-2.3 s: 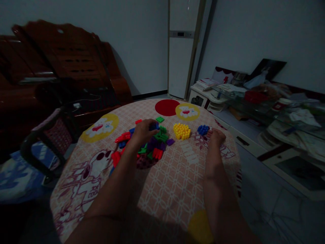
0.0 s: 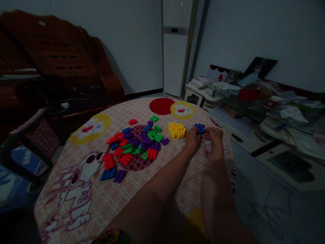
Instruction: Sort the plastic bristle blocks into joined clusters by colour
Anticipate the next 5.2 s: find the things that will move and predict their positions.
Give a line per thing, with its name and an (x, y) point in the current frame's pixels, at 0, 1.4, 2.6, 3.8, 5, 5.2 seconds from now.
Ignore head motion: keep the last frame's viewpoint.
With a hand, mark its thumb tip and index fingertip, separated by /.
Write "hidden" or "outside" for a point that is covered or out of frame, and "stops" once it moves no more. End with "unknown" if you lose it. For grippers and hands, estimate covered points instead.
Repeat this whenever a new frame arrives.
blue bristle block: (115, 145) (111, 142) (196, 128) (197, 129) hidden hidden
blue bristle block: (147, 129) (147, 129) (147, 129) (147, 129) (182, 125) (200, 130)
left hand: (199, 137)/(200, 133) (119, 145)/(115, 141) (192, 126)/(192, 125) (195, 132)/(193, 128) (181, 127)/(183, 124) (199, 138)/(199, 135)

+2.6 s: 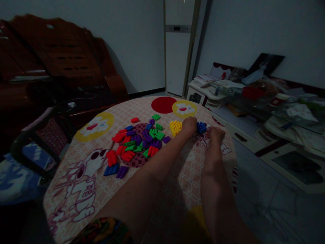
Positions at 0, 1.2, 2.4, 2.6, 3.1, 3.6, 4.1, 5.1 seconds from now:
blue bristle block: (149, 127) (149, 127) (183, 123) (201, 128) (198, 128) (198, 128) (197, 129) hidden
blue bristle block: (129, 127) (129, 127) (129, 127) (129, 127) (129, 127) (129, 127) (129, 127) (146, 122)
left hand: (193, 124)/(194, 123) (196, 130)/(195, 126) (182, 125)/(184, 122) (200, 136)/(200, 133) (199, 137)/(198, 123) (200, 136)/(197, 126) (198, 138)/(196, 123) (151, 123)/(150, 119)
right hand: (209, 128)/(208, 127) (209, 128)/(209, 128) (209, 128)/(209, 128) (209, 129)/(209, 128) (209, 128)/(208, 128) (209, 129)/(208, 127) (209, 129)/(209, 128) (213, 115)/(211, 115)

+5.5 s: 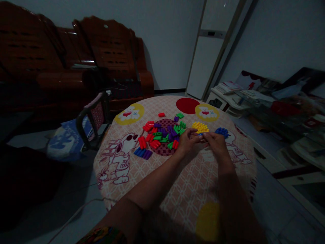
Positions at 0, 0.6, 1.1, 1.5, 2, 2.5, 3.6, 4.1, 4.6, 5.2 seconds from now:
blue bristle block: (201, 136) (202, 146) (229, 136) (226, 136) hidden hidden hidden hidden hidden hidden
blue bristle block: (140, 152) (140, 152) (140, 152) (140, 152) (140, 152) (140, 152) (145, 146) (187, 139) (226, 133) hidden
left hand: (203, 136)/(197, 131) (208, 156)/(203, 141) (201, 156)/(204, 152) (201, 156)/(204, 153) unknown
right hand: (202, 132)/(201, 136) (200, 149)/(199, 145) (227, 138)/(229, 138) (224, 138)/(227, 136) (184, 140)/(181, 140) (151, 147)/(149, 147) (146, 149)/(149, 148) unknown

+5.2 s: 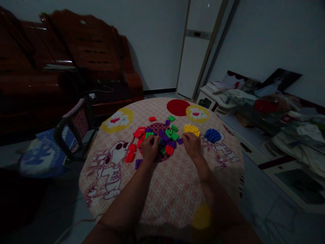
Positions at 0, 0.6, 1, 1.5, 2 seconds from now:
green bristle block: (175, 137) (176, 135) (198, 144) (199, 143) (199, 147)
left hand: (158, 137)/(156, 144) (153, 136)/(153, 141) (152, 135)/(153, 141) (153, 135)/(154, 140) (164, 127)/(165, 132)
right hand: (184, 136)/(182, 136) (179, 138)/(176, 137) (201, 145)/(199, 142) (201, 147)/(201, 146) (202, 143)/(201, 146)

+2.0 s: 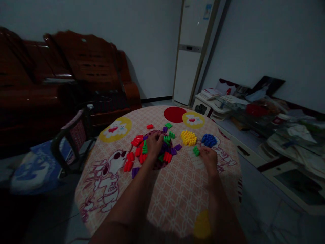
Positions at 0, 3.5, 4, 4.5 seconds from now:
green bristle block: hidden (177, 136) (176, 138) (190, 151)
left hand: (161, 134)/(162, 139) (176, 142)/(179, 136) (175, 141)/(177, 137) (192, 157)/(191, 152)

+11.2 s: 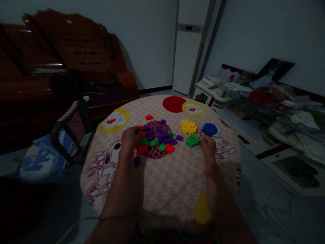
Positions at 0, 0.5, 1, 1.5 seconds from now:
green bristle block: (144, 140) (144, 140) (184, 141) (195, 141)
left hand: (140, 133)/(141, 131) (144, 143)/(143, 140) (182, 143)/(185, 140) (199, 147)/(200, 147)

